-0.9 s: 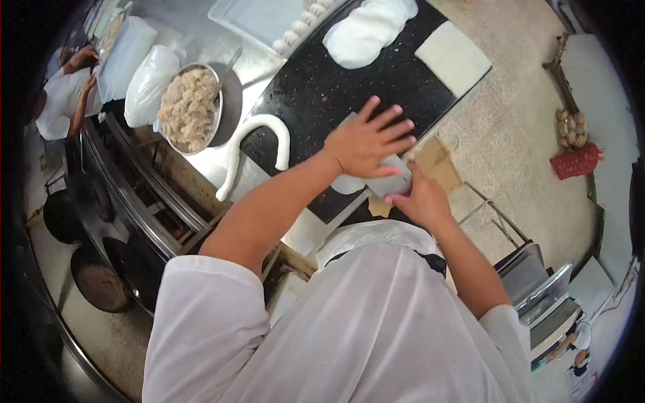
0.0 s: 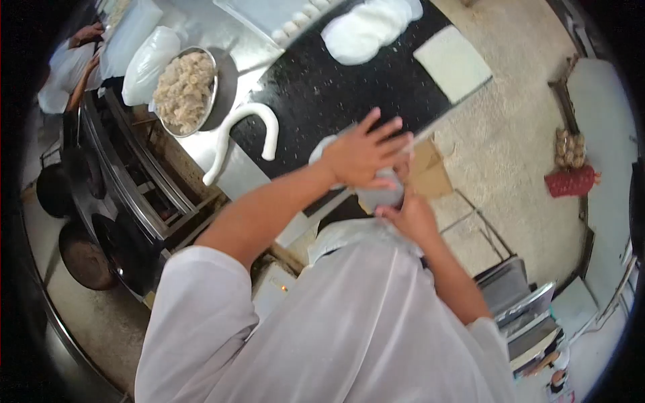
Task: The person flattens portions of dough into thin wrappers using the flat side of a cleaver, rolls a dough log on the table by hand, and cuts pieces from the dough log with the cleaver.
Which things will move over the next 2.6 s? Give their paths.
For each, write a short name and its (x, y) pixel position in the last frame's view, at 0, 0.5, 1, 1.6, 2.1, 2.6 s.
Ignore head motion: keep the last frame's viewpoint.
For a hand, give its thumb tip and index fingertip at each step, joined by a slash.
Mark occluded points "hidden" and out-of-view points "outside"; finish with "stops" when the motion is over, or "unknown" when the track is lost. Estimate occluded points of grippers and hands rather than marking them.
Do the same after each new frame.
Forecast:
steel cleaver: (377, 183) (366, 177) (374, 210) (347, 183) (457, 109) (374, 128)
thin round dough wrapper: (326, 152) (334, 177) (332, 179) (323, 176) (337, 47) (337, 47)
left hand: (390, 184)/(407, 153) (377, 170)/(397, 137) (359, 170)/(337, 157) (321, 153)/(320, 141) (330, 68)/(309, 42) (273, 151)/(256, 147)
right hand: (380, 207)/(400, 188) (369, 196)/(387, 170) (382, 248)/(398, 235) (364, 201)/(371, 181) (463, 159)/(464, 155) (395, 170)/(396, 174)

